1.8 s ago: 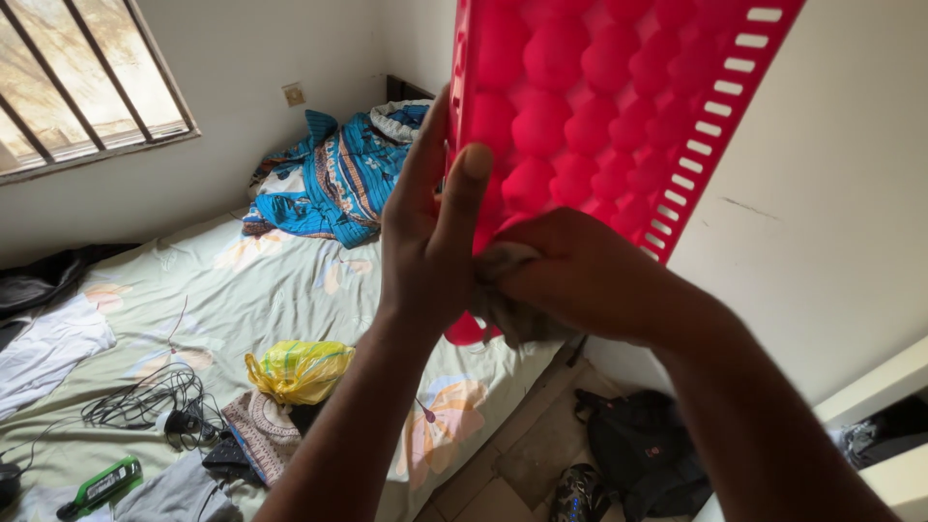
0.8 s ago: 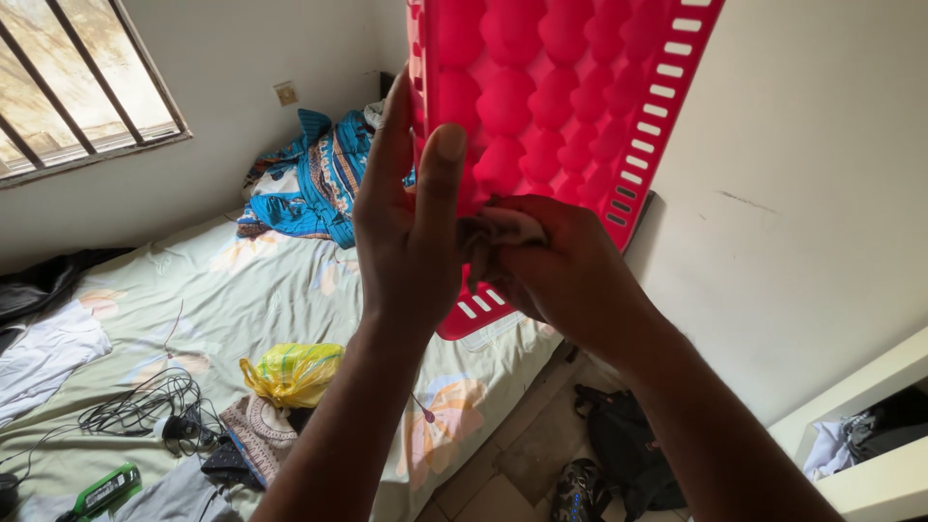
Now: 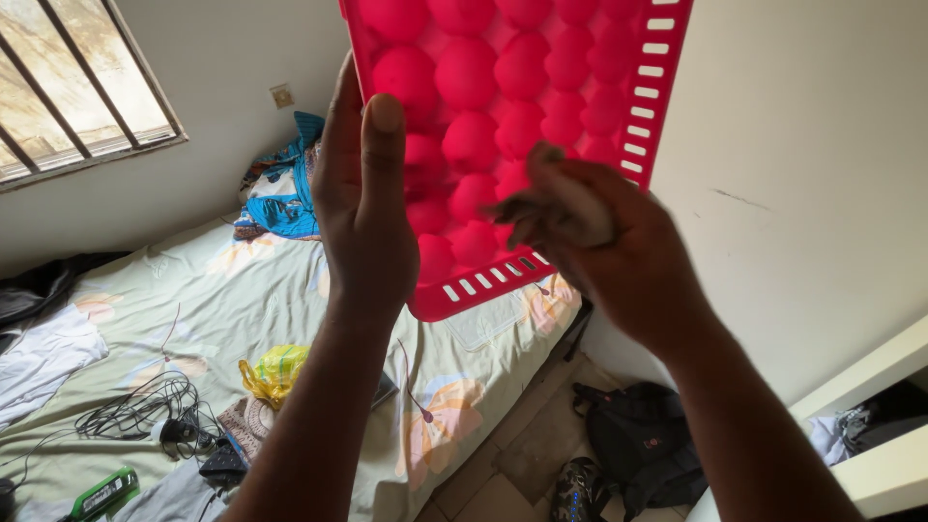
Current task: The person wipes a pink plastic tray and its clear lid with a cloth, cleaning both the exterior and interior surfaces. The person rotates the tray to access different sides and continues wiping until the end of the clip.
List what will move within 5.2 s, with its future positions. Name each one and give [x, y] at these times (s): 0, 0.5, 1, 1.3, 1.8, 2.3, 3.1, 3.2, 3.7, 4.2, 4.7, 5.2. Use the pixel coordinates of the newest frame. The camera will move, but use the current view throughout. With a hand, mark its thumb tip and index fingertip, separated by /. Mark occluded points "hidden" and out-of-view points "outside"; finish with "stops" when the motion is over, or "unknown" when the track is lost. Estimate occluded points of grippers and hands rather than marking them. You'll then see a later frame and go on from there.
pink plastic egg tray: [510, 75] [535, 89] [496, 86] [495, 82] [522, 90] [532, 115] [526, 97] [521, 96] [513, 119] [497, 93] [539, 91] [542, 65]
grey-brown cloth: [558, 207] [527, 234] [611, 285] [649, 191] [569, 217] [583, 257] [594, 216] [590, 219] [609, 248] [667, 224] [595, 241] [654, 231]
left hand: [379, 105]/[376, 44] [398, 119]/[390, 50] [365, 124]/[359, 60] [346, 114]/[361, 54] [385, 119]/[383, 54] [393, 137]/[387, 73] [382, 119]/[394, 65] [372, 117]/[390, 60] [366, 151]/[372, 92] [334, 133]/[335, 72] [381, 133]/[373, 59] [367, 118]/[350, 38]
right hand: [544, 227]/[542, 169] [535, 245]/[501, 222] [601, 281]/[560, 251] [646, 212]/[637, 164] [568, 228]/[550, 196] [590, 263]/[547, 245] [591, 227]/[577, 212] [597, 228]/[584, 198] [620, 256]/[590, 226] [670, 247]/[628, 202] [608, 247]/[580, 248] [641, 231]/[611, 206]

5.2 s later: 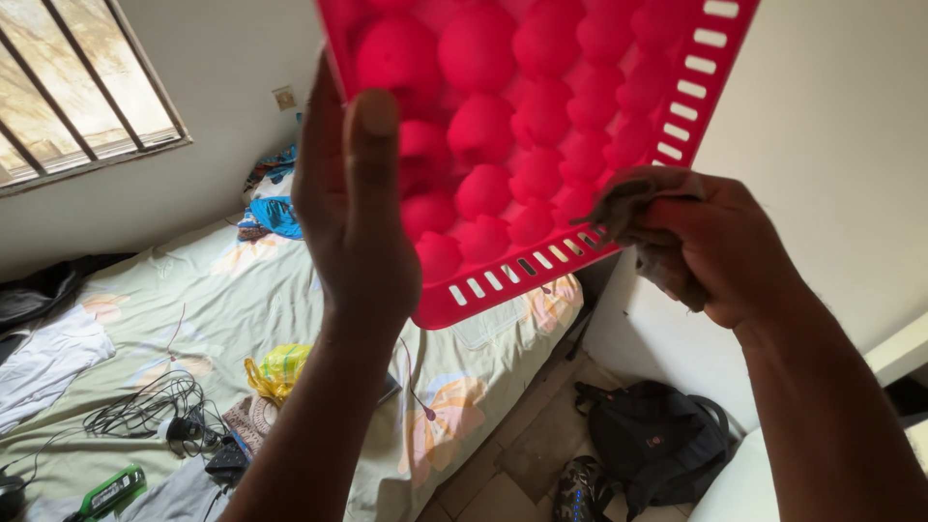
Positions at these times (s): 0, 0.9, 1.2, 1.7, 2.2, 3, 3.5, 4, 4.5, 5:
pink plastic egg tray: [534, 61] [542, 66] [518, 54] [555, 48] [539, 49] [547, 50] [534, 56] [553, 61] [496, 46] [524, 38]
grey-brown cloth: [648, 225] [594, 244] [631, 243] [565, 254] [583, 260] [536, 264] [510, 291] [501, 297] [592, 259] [637, 188]
left hand: [366, 113]/[349, 37] [389, 113]/[375, 39] [368, 105]/[343, 34] [415, 97]/[388, 22] [405, 106]/[377, 35] [404, 110]/[382, 40] [397, 114]/[376, 49] [411, 115]/[393, 46] [374, 114]/[338, 35] [394, 98]/[358, 8]
right hand: [636, 225]/[606, 200] [576, 248]/[544, 236] [612, 238]/[588, 238] [551, 253]/[525, 245] [574, 252]/[535, 230] [521, 263]/[484, 241] [502, 298]/[460, 234] [482, 309]/[434, 284] [592, 266]/[544, 230] [647, 187]/[646, 156]

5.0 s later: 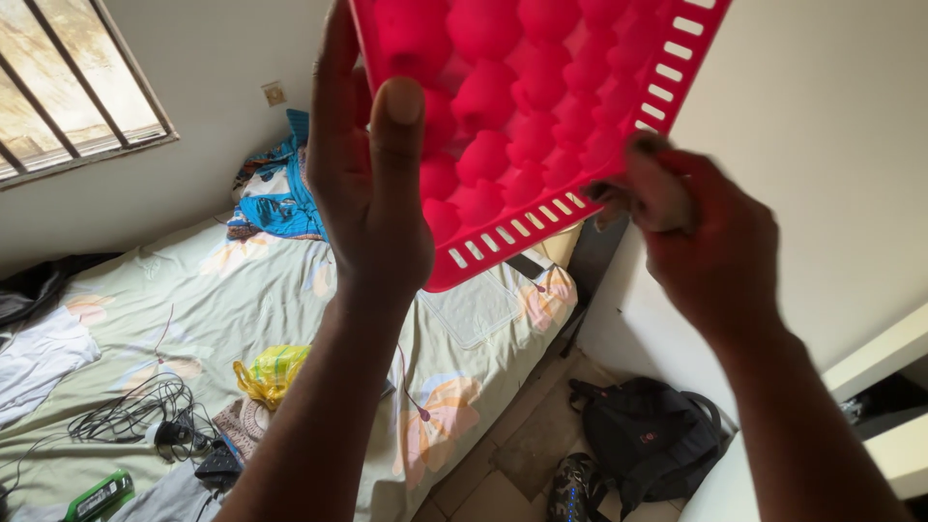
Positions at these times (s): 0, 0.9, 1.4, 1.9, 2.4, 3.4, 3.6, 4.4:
pink plastic egg tray: [532, 32] [573, 35] [504, 26] [513, 32] [532, 39] [521, 110] [506, 123] [500, 189]
grey-brown cloth: [642, 188] [537, 323] [669, 285] [678, 280] [760, 203] [488, 313] [481, 320] [531, 325]
left hand: [394, 96]/outside [449, 121]/[395, 19] [354, 84]/outside [350, 91]/[318, 6] [376, 101]/[346, 27] [406, 146]/[413, 103] [398, 156]/[409, 122] [405, 191]/[429, 179]
right hand: [652, 187]/[652, 156] [524, 311]/[481, 317] [682, 280]/[664, 248] [700, 257]/[666, 240] [746, 215]/[795, 183] [482, 356]/[459, 295] [470, 358]/[451, 310] [538, 350]/[505, 319]

